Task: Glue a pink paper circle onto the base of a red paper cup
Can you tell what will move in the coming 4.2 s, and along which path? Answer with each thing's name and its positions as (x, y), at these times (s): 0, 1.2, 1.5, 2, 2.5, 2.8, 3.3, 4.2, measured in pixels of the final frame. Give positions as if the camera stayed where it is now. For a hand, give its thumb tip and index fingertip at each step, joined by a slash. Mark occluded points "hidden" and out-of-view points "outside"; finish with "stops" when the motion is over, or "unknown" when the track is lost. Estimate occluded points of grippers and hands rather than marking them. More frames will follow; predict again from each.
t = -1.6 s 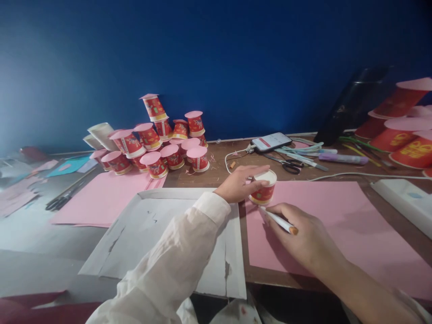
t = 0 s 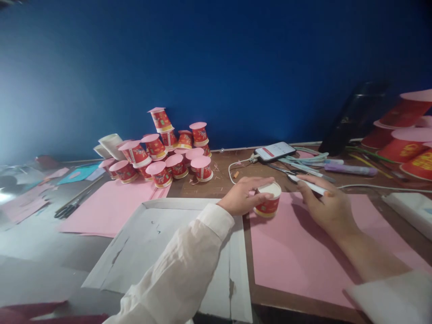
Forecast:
red paper cup with white base: (267, 200) (233, 176) (239, 181) stops
white pen with orange end: (308, 184) (302, 194) (284, 203) (272, 207) (271, 208) (271, 210) (273, 211) (280, 214)
left hand: (274, 197)/(276, 181) (240, 169)/(226, 159) (249, 175)/(236, 165) (249, 176)/(238, 165) stops
right hand: (300, 181)/(295, 177) (289, 192)/(284, 187) (272, 203)/(265, 197) (261, 209)/(255, 203) (260, 210)/(256, 205) (258, 212)/(255, 209) (259, 214)/(256, 212) (264, 213)/(265, 218)

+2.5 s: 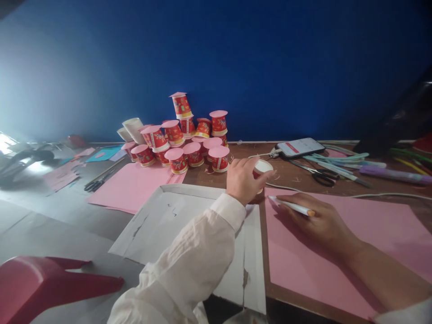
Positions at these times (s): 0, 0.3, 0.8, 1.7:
white pen with orange end: (294, 207) (294, 209) (296, 211) (306, 214)
right hand: (281, 207)/(275, 202) (279, 209)/(274, 206) (280, 211)/(275, 209) (287, 210)/(286, 216)

